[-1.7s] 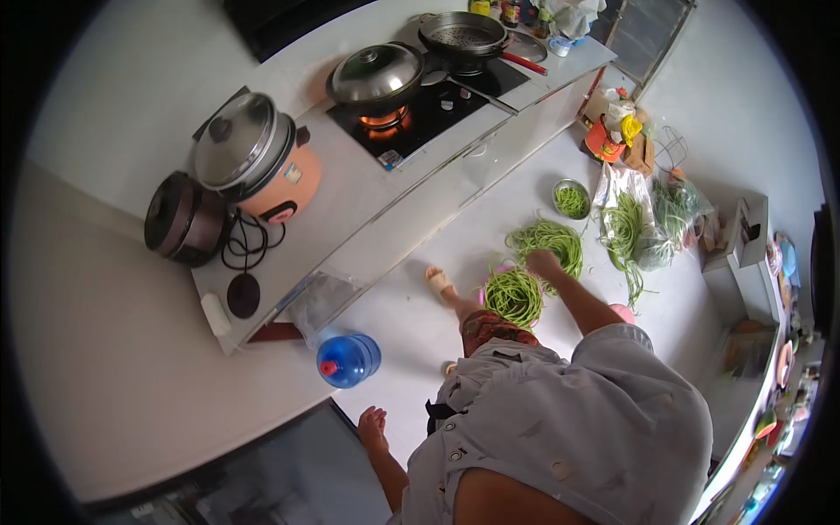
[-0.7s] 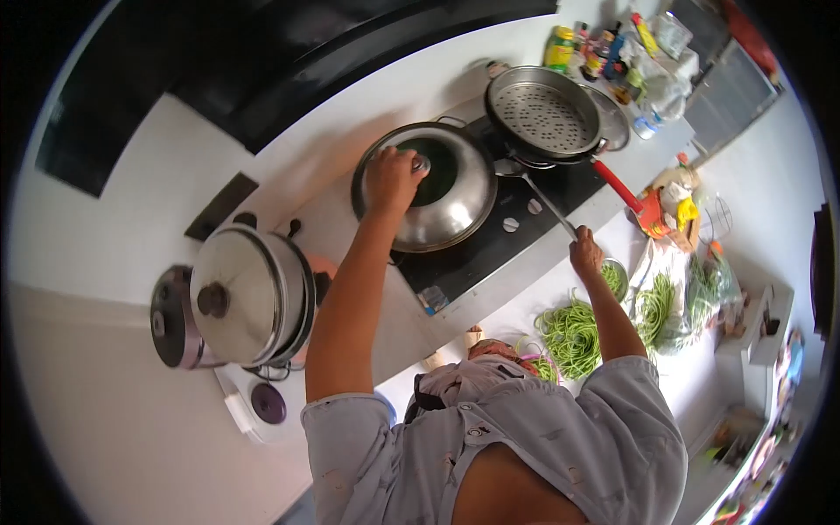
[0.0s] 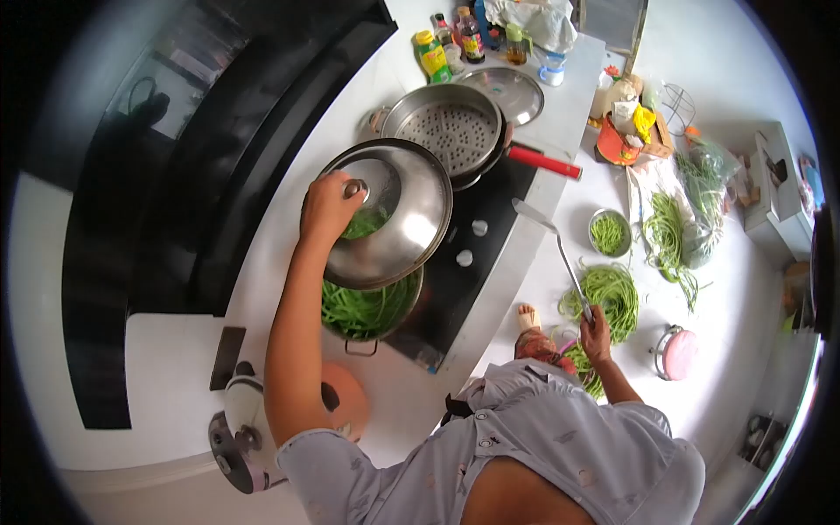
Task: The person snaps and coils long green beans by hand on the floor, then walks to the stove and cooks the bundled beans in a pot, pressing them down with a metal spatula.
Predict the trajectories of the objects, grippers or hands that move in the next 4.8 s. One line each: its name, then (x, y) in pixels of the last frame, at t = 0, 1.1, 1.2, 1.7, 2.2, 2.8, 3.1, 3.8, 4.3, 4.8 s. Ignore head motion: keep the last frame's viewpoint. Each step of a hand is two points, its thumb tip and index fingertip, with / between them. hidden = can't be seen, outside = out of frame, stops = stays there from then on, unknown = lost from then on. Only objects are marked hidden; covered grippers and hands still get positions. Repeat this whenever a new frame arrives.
domed steel pot lid: (381, 213) (433, 130) stops
metal spatula: (563, 256) (456, 206) (404, 249) (346, 372) (322, 307) (333, 253) (303, 302) (326, 397) (348, 361) (345, 358)
bundle of cooked long green beans: (364, 304) (364, 304) (364, 304) (364, 304) (364, 304) (364, 304) (364, 304) (335, 314) (345, 292) (342, 292)
left hand: (363, 189)/(349, 178) (453, 304)/(447, 296) (437, 355)/(434, 350) (423, 416)/(423, 414) (424, 409)/(425, 406) (441, 403)/(441, 400) (433, 398)/(434, 395) (434, 416)/(435, 414) (442, 411)/(443, 407) (460, 405)/(461, 401)
right hand: (586, 316)/(588, 314) (552, 255)/(543, 231) (529, 264)/(510, 242) (455, 317)/(435, 305) (420, 265)/(398, 247) (405, 210)/(395, 200) (411, 230)/(383, 222) (459, 341)/(418, 330) (473, 336)/(430, 322) (464, 332)/(431, 316)

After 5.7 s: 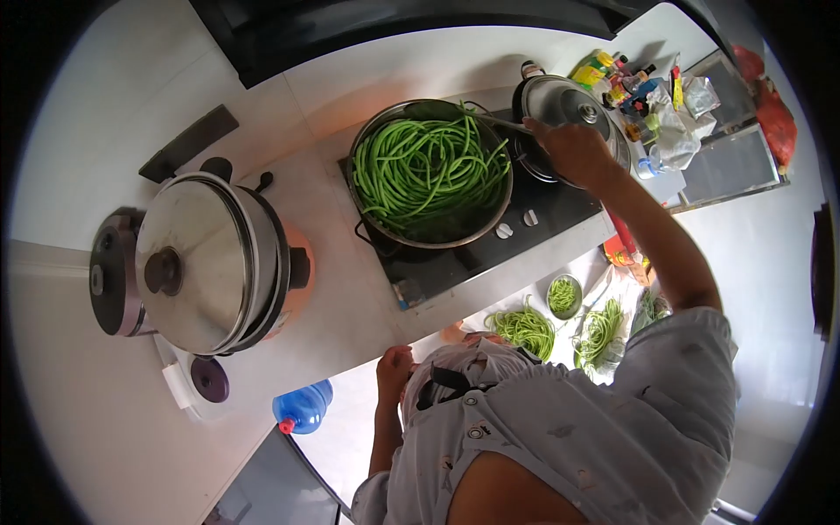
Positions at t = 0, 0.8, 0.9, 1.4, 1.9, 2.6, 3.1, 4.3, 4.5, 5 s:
metal spatula: (483, 117) (484, 117) (490, 123) (499, 158) (504, 156) (501, 194) (509, 236) (486, 253) (482, 246) (476, 241)
bundle of cooked long green beans: (427, 168) (427, 179) (429, 179) (426, 180) (422, 174) (417, 194) (433, 211) (420, 179) stops
left hand: (408, 354)/(409, 350) (395, 372)/(396, 368) (394, 374)/(396, 370) (408, 364)/(412, 360) (383, 334)/(387, 330) (377, 313)/(355, 285) (392, 208)/(392, 187) (370, 327)/(363, 332) (388, 334)/(379, 338) (383, 269)/(380, 273)
right hand: (544, 142)/(526, 119) (530, 92)/(532, 93) (543, 107)/(546, 110) (533, 175)/(521, 163) (562, 182)/(548, 157) (583, 229)/(564, 200) (601, 290)/(570, 256) (541, 317)/(527, 284) (526, 312)/(514, 278) (510, 305)/(504, 278)

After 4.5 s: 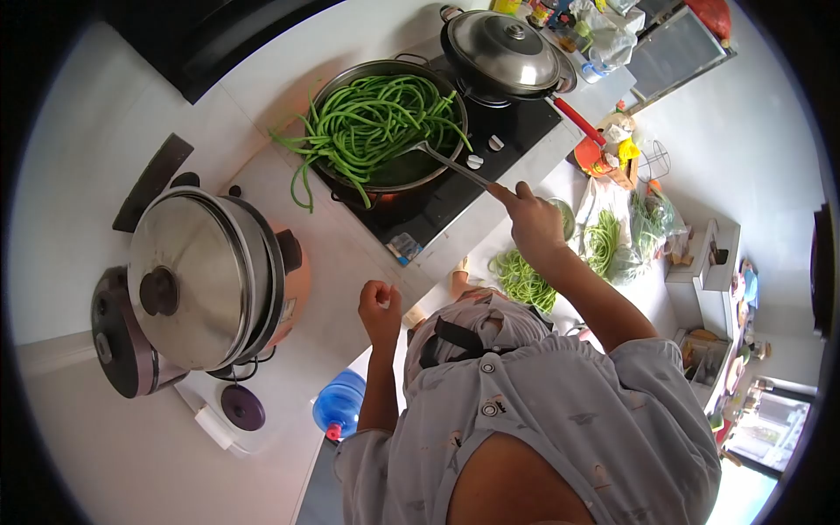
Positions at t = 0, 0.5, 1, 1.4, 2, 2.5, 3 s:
metal spatula: (454, 165) (447, 162) (456, 151) (470, 77) (426, 58) (432, 71) (446, 83)
left hand: (395, 287)/(388, 294) (369, 221)/(367, 228) (392, 269)/(392, 273) (384, 258)/(384, 263) (388, 276)/(391, 280) (351, 220)/(353, 222) (396, 292)/(398, 296)
right hand: (520, 215)/(496, 185) (502, 212)/(487, 188) (525, 191)/(507, 172) (534, 121)/(518, 98) (482, 53)/(472, 54) (476, 52)/(473, 53) (482, 69)/(483, 74)

